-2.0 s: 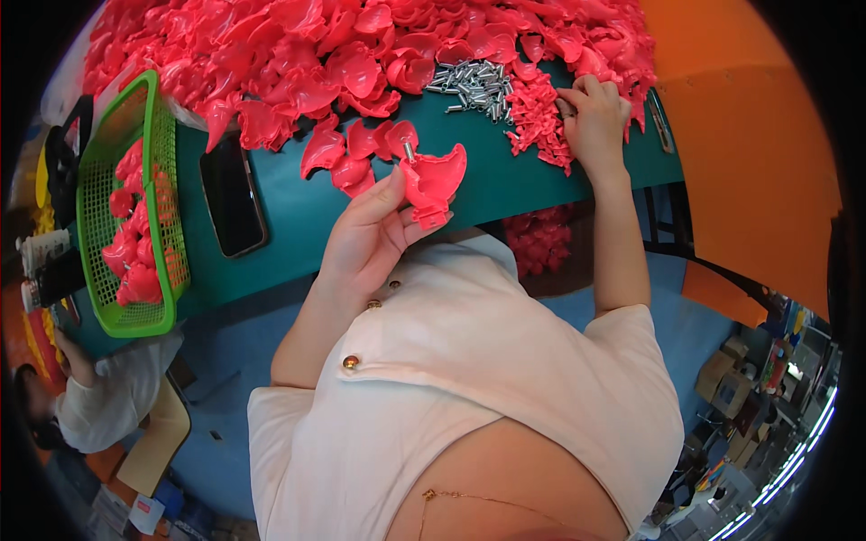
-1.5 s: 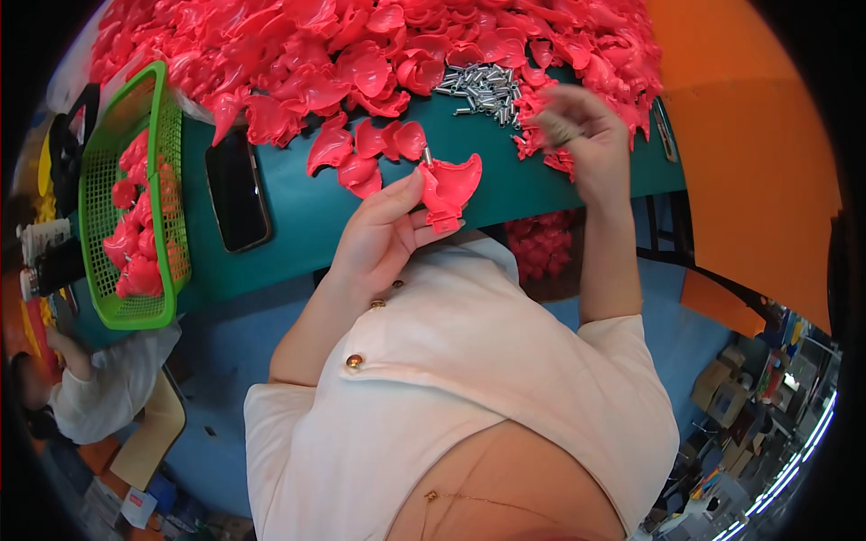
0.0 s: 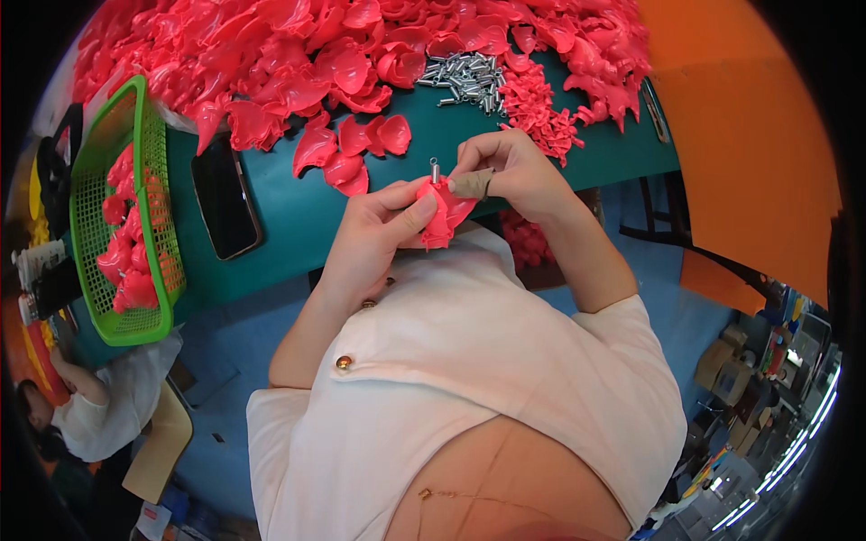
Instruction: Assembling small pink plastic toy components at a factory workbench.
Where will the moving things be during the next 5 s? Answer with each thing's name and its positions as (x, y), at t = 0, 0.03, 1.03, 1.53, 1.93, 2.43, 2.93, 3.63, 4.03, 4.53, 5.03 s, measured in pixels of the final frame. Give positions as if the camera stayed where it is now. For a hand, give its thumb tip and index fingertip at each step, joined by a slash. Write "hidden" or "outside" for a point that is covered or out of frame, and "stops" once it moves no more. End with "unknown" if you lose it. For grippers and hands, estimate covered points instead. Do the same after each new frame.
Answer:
pink toy shell half with metal spring: (442, 212) (443, 214) (429, 169) (407, 153) (375, 152) (363, 177) (368, 200) (376, 163) (399, 146) (405, 141) (408, 137)
pink toy shell half: hidden hidden hidden (453, 114) (450, 165) (419, 190) (409, 202) (480, 141) (470, 129) (469, 124) (461, 127)
pink toy shell half: hidden hidden hidden (458, 119) (448, 157) (418, 153) stops
left hand: (430, 197)/(445, 182) (433, 202)/(446, 184) (387, 157)/(423, 156) (357, 144)/(402, 134) (331, 155)/(369, 139) (321, 176)/(360, 155) (326, 192)/(372, 180) (329, 168)/(368, 151) (346, 141)/(390, 128) (357, 132)/(399, 113) (367, 124)/(401, 103)
right hand: (454, 189)/(459, 184) (455, 192)/(459, 186) (585, 69)/(599, 47) (445, 129)/(466, 99) (469, 137)/(468, 113) (475, 167)/(474, 149) (420, 234)/(404, 173) (489, 218)/(477, 82) (482, 216)/(465, 60) (475, 212)/(468, 56) (462, 202)/(453, 70)

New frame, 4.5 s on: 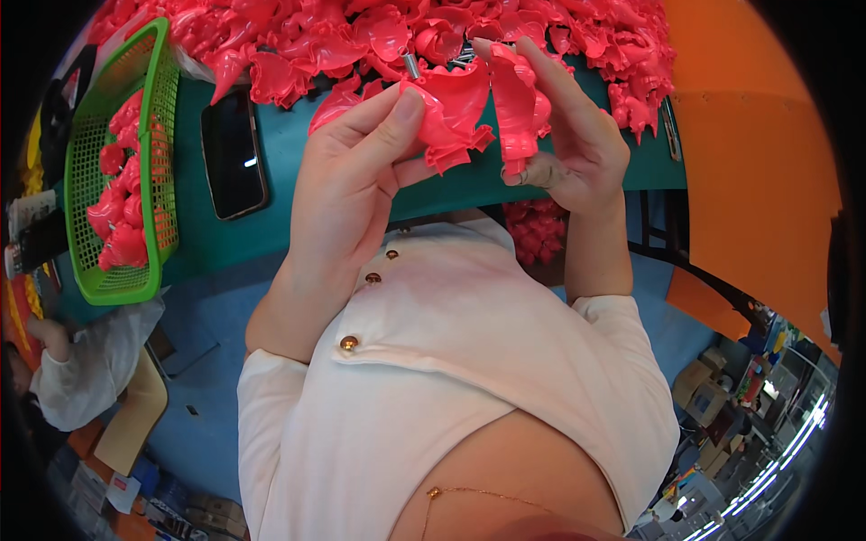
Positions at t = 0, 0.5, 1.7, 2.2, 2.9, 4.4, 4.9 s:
pink toy shell half with metal spring: (449, 112) (453, 109) (461, 135) (466, 139) (441, 174) (61, 232) hidden
pink toy shell half: (516, 107) (509, 108) (487, 135) (492, 140) (452, 170) (64, 228) hidden
left hand: (404, 93)/(444, 84) (416, 87)/(447, 75) (473, 135)/(472, 97) (483, 146)/(485, 111) (449, 205)/(442, 140) (77, 234)/(59, 253) (369, 185)/(368, 163)
right hand: (508, 194)/(524, 42) (494, 183)/(512, 51) (486, 185)/(494, 102) (490, 185)/(499, 113) (445, 197)/(452, 148) (490, 136)/(496, 89) (467, 161)/(469, 137)

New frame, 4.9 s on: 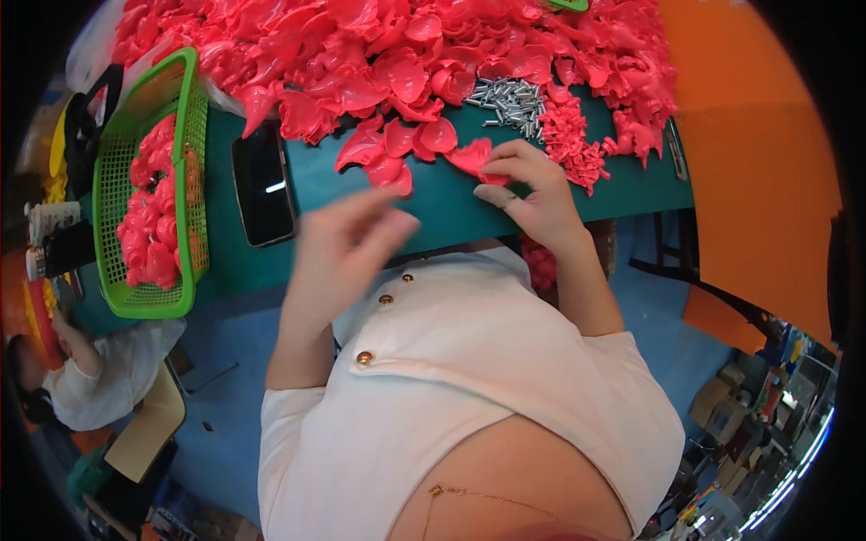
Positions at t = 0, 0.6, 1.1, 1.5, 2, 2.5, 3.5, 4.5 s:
pink toy shell half: (476, 160) (474, 182) stops
pink toy shell half: (360, 146) (360, 142) (399, 149) (404, 149) (480, 241) (461, 210) (441, 200) (440, 166)
small metal spring: hidden hidden (469, 151) (457, 184) (435, 225) (471, 191) (427, 170) (427, 128)
pink oval plastic piece: hidden (447, 132) (447, 132) (447, 132) (447, 132) (447, 132) (447, 132) (440, 163)
left hand: (392, 220)/(391, 199) (359, 167)/(348, 152) (378, 188)/(379, 152) (409, 160)/(368, 119) (462, 221)/(468, 192) (455, 195)/(464, 182) (415, 185)/(437, 175) (403, 143)/(440, 117)
right hand: (482, 194)/(483, 171) (504, 149)/(514, 135) (476, 154)/(478, 143) (460, 187)/(463, 174) (445, 197)/(431, 187) (484, 190)/(482, 182) (473, 153)/(465, 134) (453, 190)/(452, 172)

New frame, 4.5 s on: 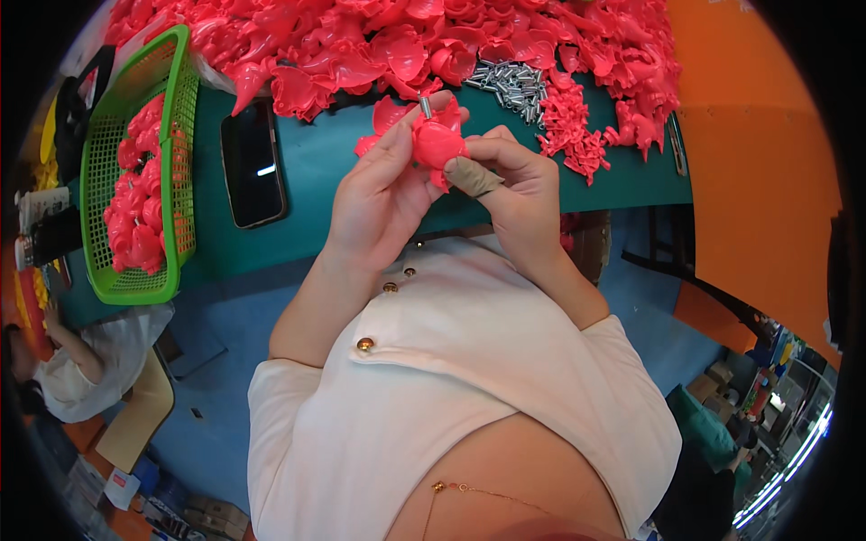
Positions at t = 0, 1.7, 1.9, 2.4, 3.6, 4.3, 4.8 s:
pink toy shell half: (475, 162) (475, 162) (475, 162) (475, 162) (475, 162) (473, 159) (497, 167)
pink toy shell half: (438, 146) (445, 162) (439, 158) (441, 160) (439, 202) (426, 174) (441, 164)
small metal spring: (426, 107) (426, 122) (422, 115) (430, 112) (431, 161) (406, 136) (427, 126)
tiny pink plastic peg: hidden (500, 123) (464, 120) (450, 128) hidden hidden hidden
left hand: (400, 121)/(440, 97) (405, 138)/(444, 143) (401, 131)/(440, 136) (419, 131)/(446, 133) (420, 180)/(451, 179) (382, 148)/(426, 150) (390, 139)/(446, 145)
right hand: (451, 171)/(450, 153) (525, 111)/(515, 86) (482, 119)/(480, 100) (473, 135)/(470, 117) (461, 179)/(459, 169) (473, 186)/(484, 151) (489, 165)/(489, 138)

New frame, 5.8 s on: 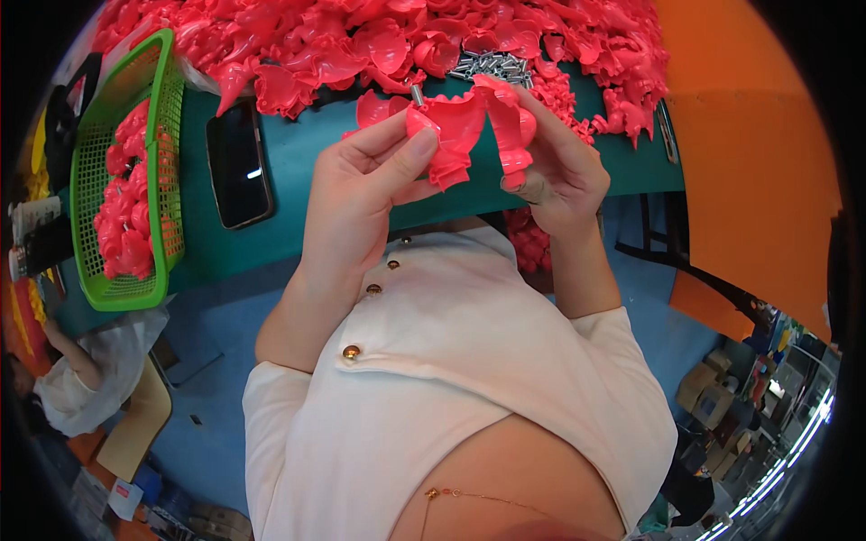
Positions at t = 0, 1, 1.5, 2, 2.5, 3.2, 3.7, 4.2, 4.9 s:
pink toy shell half: (510, 128) (499, 132) (457, 138) (468, 140) (478, 145) (483, 158) (449, 152) hidden hidden
pink toy shell half: (448, 133) (452, 133) (438, 136) (450, 141) (468, 155) (479, 161) (444, 158) hidden hidden
small metal spring: (418, 95) (429, 86) (433, 85) (451, 97) (475, 131) (522, 131) (494, 118) hidden hidden
left hand: (429, 134)/(439, 110) (449, 125)/(455, 100) (457, 141)/(453, 97) (467, 157)/(452, 102) (481, 182)/(459, 116) (477, 193)/(458, 126) (392, 183)/(373, 142) (125, 197)/(94, 214) (322, 70)/(303, 45)
right hand: (510, 191)/(520, 88) (502, 191)/(510, 91) (473, 188)/(474, 107) (480, 179)/(487, 124) (483, 180)/(485, 137) (506, 153)/(498, 133) (506, 136)/(477, 100) (424, 111)/(431, 89) (461, 143)/(468, 132)

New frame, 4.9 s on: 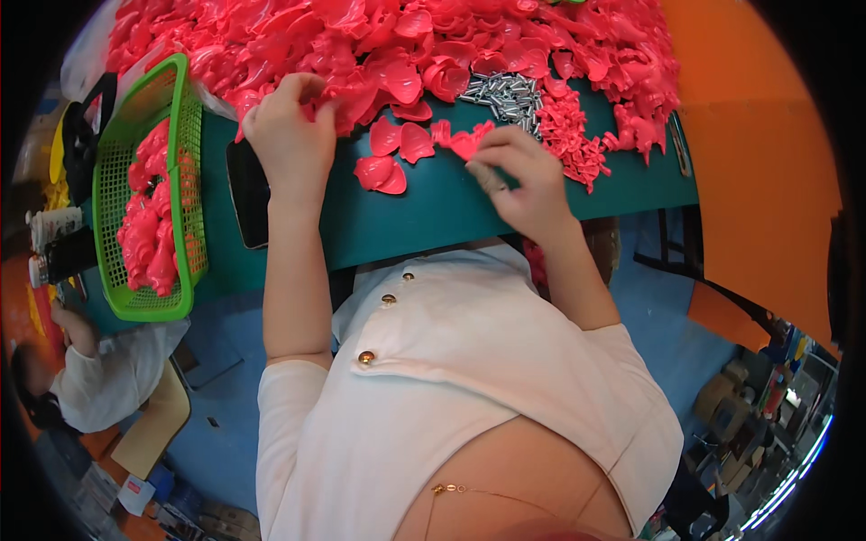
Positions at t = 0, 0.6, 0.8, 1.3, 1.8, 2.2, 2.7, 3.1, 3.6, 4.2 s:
pink toy shell half: (467, 141) (450, 150) stops
pink toy shell half: (317, 108) (439, 215) (446, 212) (457, 198) (459, 215) (456, 215) (411, 202) (410, 166) (437, 163) (455, 158)
small metal spring: hidden hidden (474, 91) (463, 174) (470, 188) (441, 188) (390, 164) (396, 129) (424, 125) (435, 133)
pink oval plastic piece: (415, 142) (415, 142) (415, 142) (415, 142) (415, 142) (415, 142) (415, 134) (450, 135) (438, 163) (438, 169)
left hand: (336, 97)/(315, 73) (434, 202)/(441, 191) (447, 202)/(451, 188) (455, 186)/(458, 173) (460, 197)/(469, 195) (438, 196)/(454, 188) (386, 188)/(406, 170) (363, 157)/(395, 132) (391, 152)/(429, 132) (413, 151)/(441, 135)
right hand: (472, 168)/(478, 158) (479, 103)/(481, 89) (486, 102)/(486, 91) (474, 175)/(472, 171) (478, 186)/(480, 179) (447, 170)/(436, 166) (416, 156)/(420, 140) (468, 148)/(458, 132) (454, 188)/(455, 173) (447, 199)/(451, 186)

